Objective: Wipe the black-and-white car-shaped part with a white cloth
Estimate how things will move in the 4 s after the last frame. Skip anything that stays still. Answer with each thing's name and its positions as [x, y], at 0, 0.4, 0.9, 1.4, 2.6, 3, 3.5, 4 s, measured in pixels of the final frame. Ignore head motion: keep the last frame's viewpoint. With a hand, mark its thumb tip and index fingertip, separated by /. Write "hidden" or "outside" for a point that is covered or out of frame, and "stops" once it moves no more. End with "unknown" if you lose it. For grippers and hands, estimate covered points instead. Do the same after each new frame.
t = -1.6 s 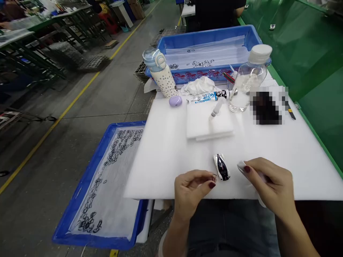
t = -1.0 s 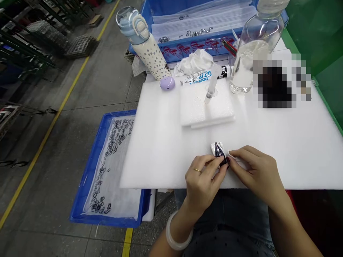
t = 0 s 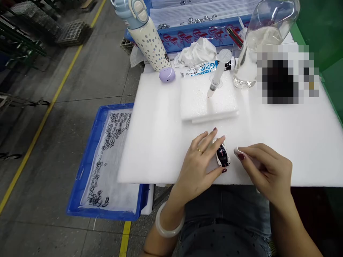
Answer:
black-and-white car-shaped part: hidden hidden hidden hidden hidden [209, 155] [220, 162] [218, 156]
white wiping cloth: [240, 153] [238, 151] [257, 147] [291, 156] [291, 156] [291, 156] [291, 156] hidden
glue syringe: [217, 76] [217, 76] [217, 76] [217, 76] [217, 76] [217, 76] [244, 107] [285, 153]
left hand: [224, 166]/[227, 139] [223, 159]/[222, 147] [219, 156]/[222, 146] [219, 155]/[223, 145] [216, 155]/[221, 144] [199, 170]/[204, 153] [217, 168]/[221, 151] [219, 161]/[220, 147]
right hand: [241, 156]/[236, 152] [240, 156]/[234, 150] [254, 159]/[250, 152] [233, 160]/[233, 157] outside [220, 120]/[222, 103] [226, 114]/[217, 116] unknown

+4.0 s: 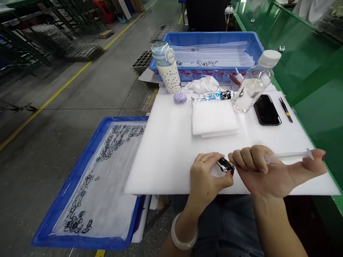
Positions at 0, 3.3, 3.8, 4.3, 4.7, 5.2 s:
black-and-white car-shaped part: [225, 166] [219, 161] stops
white wiping cloth: hidden [340, 86] [314, 57] outside [290, 80] [256, 166]
glue syringe: [276, 157] [227, 111] stops
clear bottle with white cap: [255, 83] [255, 83] [268, 85] [290, 80] [255, 87] [255, 87]
right hand: [325, 144]/[269, 171] [320, 67]/[336, 66] [301, 62]/[315, 58] [335, 50]/[332, 61] [319, 32]/[318, 49] [246, 160]/[253, 166]

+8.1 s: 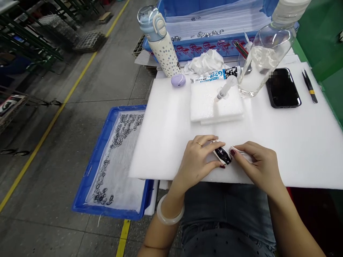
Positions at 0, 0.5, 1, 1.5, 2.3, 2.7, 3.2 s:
black-and-white car-shaped part: [222, 154] [220, 155] [221, 157] [220, 157] [218, 159] [309, 132] outside
white wiping cloth: [240, 153] [236, 153] [238, 155] [228, 166] [263, 154] stops
left hand: [224, 163]/[226, 144] [221, 157]/[221, 147] [221, 163]/[219, 150] [221, 162]/[220, 151] [220, 162]/[220, 145] [219, 160]/[218, 143] [218, 159]/[220, 148]
right hand: [235, 150]/[230, 151] [229, 151]/[232, 155] [240, 159]/[235, 155] [237, 166]/[229, 163] [226, 164]/[219, 148] [301, 137]/[320, 111] unknown

